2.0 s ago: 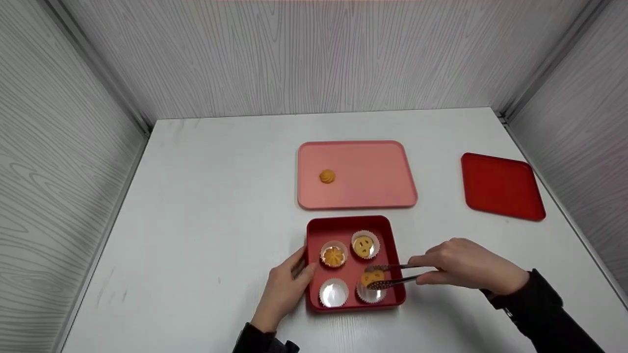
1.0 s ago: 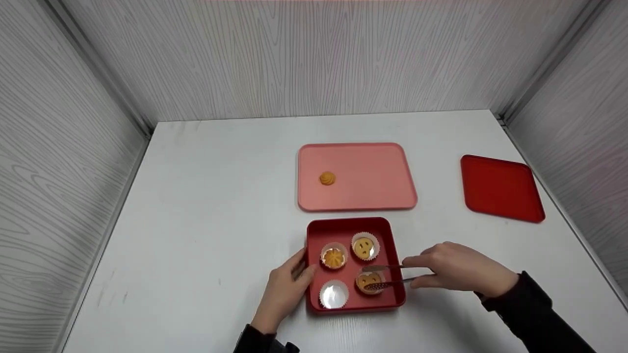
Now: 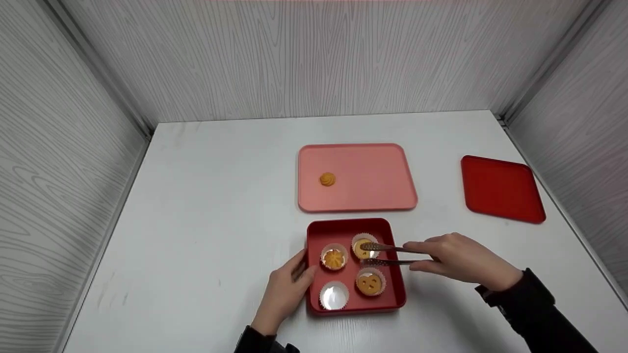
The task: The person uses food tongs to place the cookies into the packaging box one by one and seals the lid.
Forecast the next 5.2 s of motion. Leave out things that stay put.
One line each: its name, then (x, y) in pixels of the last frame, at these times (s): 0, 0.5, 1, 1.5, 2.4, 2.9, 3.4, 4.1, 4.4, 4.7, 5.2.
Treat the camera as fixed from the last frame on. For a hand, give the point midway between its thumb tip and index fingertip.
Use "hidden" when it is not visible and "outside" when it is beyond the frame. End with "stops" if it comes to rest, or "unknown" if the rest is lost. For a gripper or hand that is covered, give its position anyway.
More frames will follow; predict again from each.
metal food tongs: (400, 256) (398, 233) (398, 220) (393, 213) (365, 190) (356, 184) (351, 183) (350, 183) (351, 184) (353, 185) (357, 187)
right hand: (401, 255) (400, 233) (396, 221) (389, 214) (364, 193) (354, 187) (349, 185) (347, 184) (348, 185) (350, 186) (354, 188)

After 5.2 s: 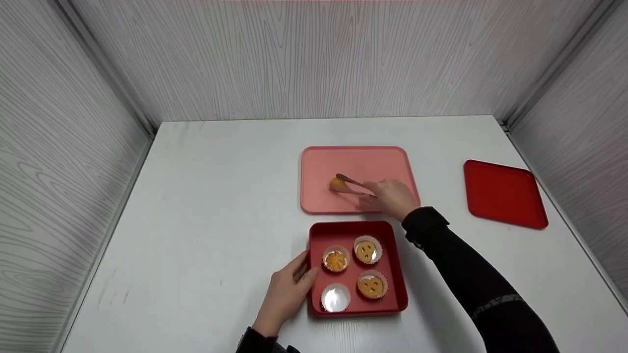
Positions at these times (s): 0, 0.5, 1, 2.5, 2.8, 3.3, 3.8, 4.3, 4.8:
metal food tongs: (360, 189) (362, 192) (369, 195) (371, 224) (372, 234) (376, 256) (376, 276) (374, 287) (372, 289)
swirl butter cookie: (337, 183) (339, 186) (343, 187) (339, 216) (340, 227) (341, 253) (341, 277) (338, 292) (339, 295)
right hand: (357, 190) (362, 194) (369, 197) (374, 227) (375, 235) (379, 256) (379, 276) (375, 285) (371, 285)

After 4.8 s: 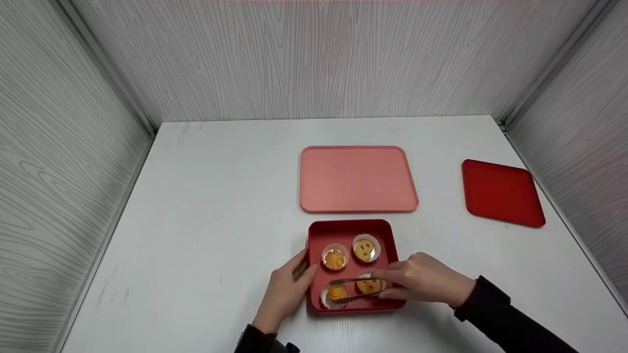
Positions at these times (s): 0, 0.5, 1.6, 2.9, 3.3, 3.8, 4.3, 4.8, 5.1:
metal food tongs: (371, 286) (370, 280) (379, 267) (421, 220) (430, 224) (430, 238) (429, 242) (426, 248) (424, 254)
white paper cookie cup: (335, 296) (337, 285) (337, 279) stops
right hand: (370, 282) (370, 278) (380, 266) (421, 222) (430, 227) (433, 241) (432, 245) (428, 252) (426, 257)

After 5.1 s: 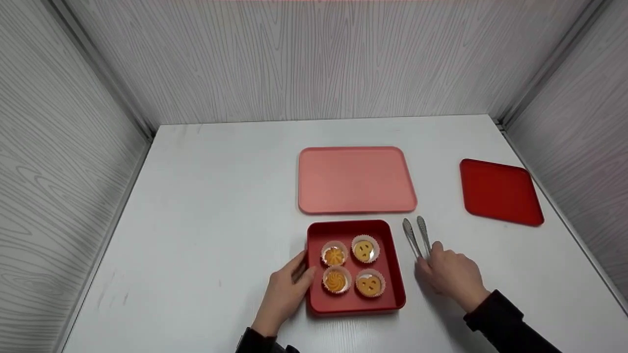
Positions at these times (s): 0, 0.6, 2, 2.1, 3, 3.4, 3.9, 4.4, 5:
red square lid: (500, 192) (500, 192) (500, 192) (500, 192) (503, 199) (503, 198) (502, 191) (491, 187) (462, 188)
left hand: (307, 252) (307, 252) (307, 251) (307, 252) (308, 252) (307, 252) (308, 252) (307, 249) (292, 214)
right hand: (425, 257) (421, 261) (476, 215) (480, 215) (497, 227) (496, 219) (500, 197) (488, 180) (463, 169)

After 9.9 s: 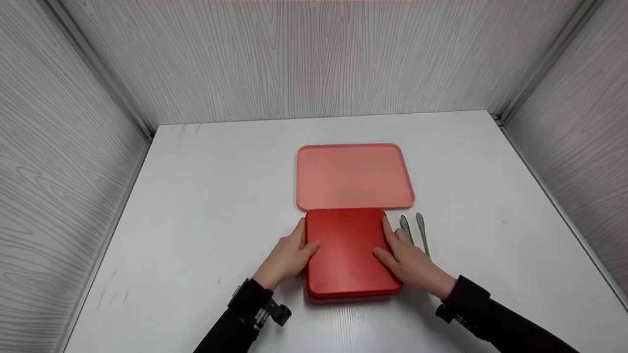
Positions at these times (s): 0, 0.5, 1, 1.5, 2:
left hand: (313, 223) (311, 224) (312, 225) (334, 237) unknown
right hand: (374, 229) (372, 233) (374, 232) (363, 235) (362, 238)

